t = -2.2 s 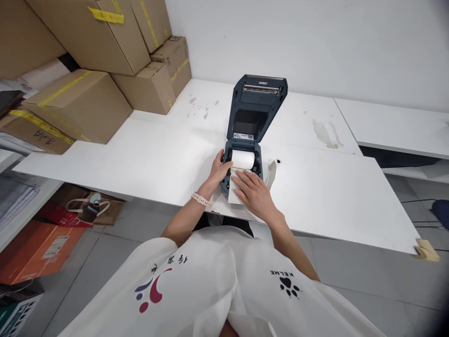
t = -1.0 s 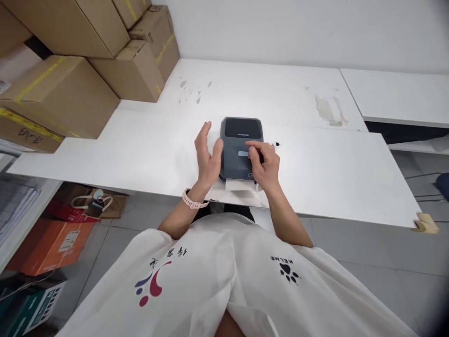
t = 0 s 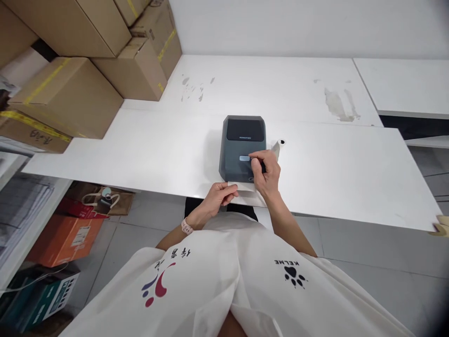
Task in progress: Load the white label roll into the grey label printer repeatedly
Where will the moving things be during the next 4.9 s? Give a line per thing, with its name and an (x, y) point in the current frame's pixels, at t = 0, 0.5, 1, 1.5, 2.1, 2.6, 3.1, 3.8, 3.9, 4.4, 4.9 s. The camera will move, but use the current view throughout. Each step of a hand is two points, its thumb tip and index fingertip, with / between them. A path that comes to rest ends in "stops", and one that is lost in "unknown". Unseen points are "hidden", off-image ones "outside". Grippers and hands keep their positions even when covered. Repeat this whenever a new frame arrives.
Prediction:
grey label printer: (243, 149) (242, 150) (242, 151) (245, 148) (242, 132) (242, 122) (242, 131) (242, 132) (241, 131) (240, 134) (240, 134)
large white label roll: (240, 145) (240, 145) (240, 145) (240, 145) (240, 145) (245, 142) (276, 116) (272, 121) stops
small white label roll: (281, 144) (281, 144) (281, 144) (281, 144) (281, 144) (281, 144) (281, 144) (284, 139) (255, 130) (235, 148) (237, 149)
left hand: (237, 187)/(235, 199) (219, 173)/(218, 191) (208, 169)/(213, 165) (218, 164)/(218, 145) (225, 151)/(222, 142) (223, 150)/(222, 142) (223, 151)/(223, 143) (223, 150)/(223, 143) (223, 150)/(223, 143) (227, 150)/(223, 142) (232, 148)/(225, 139)
right hand: (254, 160)/(246, 157) (239, 167)/(240, 163) (250, 180)/(263, 159) (264, 171)/(275, 147) (246, 97)/(251, 77) (247, 152)/(236, 130) (270, 123)/(275, 105) (277, 144)/(270, 132) (253, 141)/(246, 129) (240, 164)/(232, 159) (239, 173)/(231, 168)

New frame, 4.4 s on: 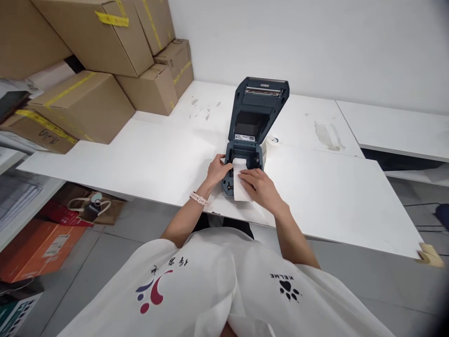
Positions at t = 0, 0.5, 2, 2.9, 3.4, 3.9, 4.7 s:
grey label printer: (244, 152) (244, 152) (245, 151) (248, 165) (247, 166) (247, 165) (245, 150)
right hand: (243, 179)/(236, 173) (242, 187)/(235, 182) (259, 198)/(257, 179) (259, 180)/(248, 172) (255, 182)/(249, 176) (251, 186)/(249, 176) (283, 107)/(291, 88)

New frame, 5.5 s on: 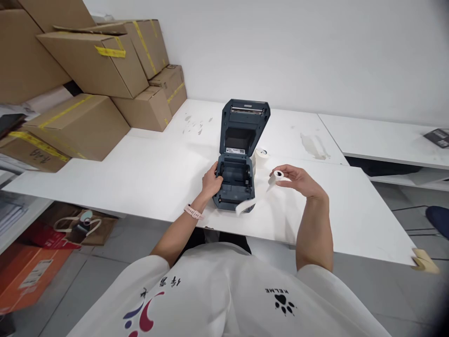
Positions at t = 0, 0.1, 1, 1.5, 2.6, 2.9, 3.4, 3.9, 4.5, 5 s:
grey label printer: (236, 162) (236, 162) (236, 162) (235, 158) (235, 162) (235, 162) (235, 177) stops
large white label roll: (262, 156) (262, 156) (243, 168) (233, 174) stops
left hand: (220, 178)/(219, 160) (220, 178)/(219, 160) (220, 178)/(218, 161) (219, 179)/(219, 161) (228, 187)/(216, 171) (228, 197)/(216, 179) (220, 180)/(211, 169) (223, 186)/(220, 174) (231, 212)/(228, 225) (210, 195)/(211, 181)

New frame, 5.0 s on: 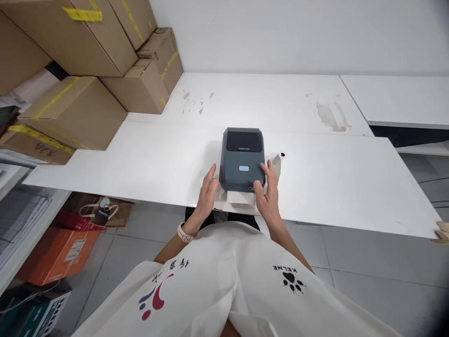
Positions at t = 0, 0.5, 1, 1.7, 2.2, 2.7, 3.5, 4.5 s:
grey label printer: (243, 160) (245, 155) (241, 139) (241, 136) (241, 142) (241, 141) (240, 139) (240, 143)
large white label roll: (241, 154) (241, 154) (241, 154) (239, 153) (282, 131) (275, 133) stops
small white label roll: (282, 156) (282, 156) (282, 156) hidden hidden (281, 156) (235, 158) (236, 158)
left hand: (216, 178)/(216, 163) (214, 165)/(219, 149) (227, 160)/(223, 140) (226, 159)/(224, 145) (225, 159)/(223, 145) (226, 159)/(223, 145) (226, 160)/(223, 145) (234, 174)/(224, 159)
right hand: (257, 180)/(260, 162) (275, 166)/(276, 145) (268, 84)/(286, 48) (242, 164)/(230, 134) (276, 129)/(283, 113) (280, 164)/(278, 151) (237, 160)/(232, 153) (236, 201)/(228, 194)

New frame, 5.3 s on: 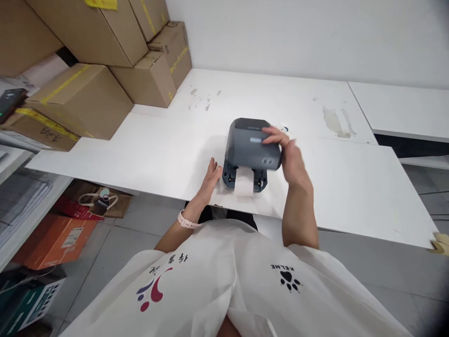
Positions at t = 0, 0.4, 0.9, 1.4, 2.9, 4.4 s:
grey label printer: (248, 153) (247, 157) (248, 156) (247, 156) (247, 139) (248, 128)
large white label roll: (283, 130) (283, 130) (283, 130) (283, 130) (283, 130) (250, 142)
left hand: (219, 165)/(214, 156) (242, 165)/(235, 151) (238, 190)/(238, 204) (235, 192)/(229, 204) (228, 157)/(228, 138) (228, 157)/(230, 137)
right hand: (291, 138)/(261, 141) (256, 166)/(249, 155) (256, 169)/(252, 162) (251, 173)/(246, 168) (245, 161)/(235, 154) (251, 154)/(242, 134)

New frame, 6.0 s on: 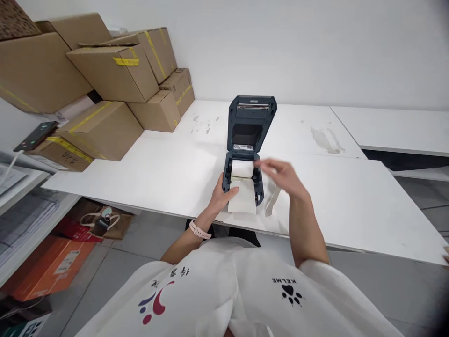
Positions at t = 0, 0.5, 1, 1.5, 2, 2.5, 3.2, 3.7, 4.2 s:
grey label printer: (243, 157) (244, 159) (243, 175) (244, 174) (243, 176) (243, 174) (244, 174) (244, 158) (244, 155)
left hand: (239, 186)/(224, 171) (236, 187)/(224, 171) (235, 182)/(231, 170) (234, 187)/(231, 177) (239, 203)/(236, 213) (236, 203)/(236, 217) (219, 185)/(222, 173) (229, 171)/(225, 158) (227, 174)/(228, 164)
right hand: (260, 165)/(254, 164) (292, 120)/(269, 116) (253, 184)/(261, 167) (252, 184)/(264, 172) (253, 191)/(254, 178) (246, 195)/(245, 182) (270, 190)/(267, 175) (273, 123)/(279, 106) (240, 170)/(237, 156)

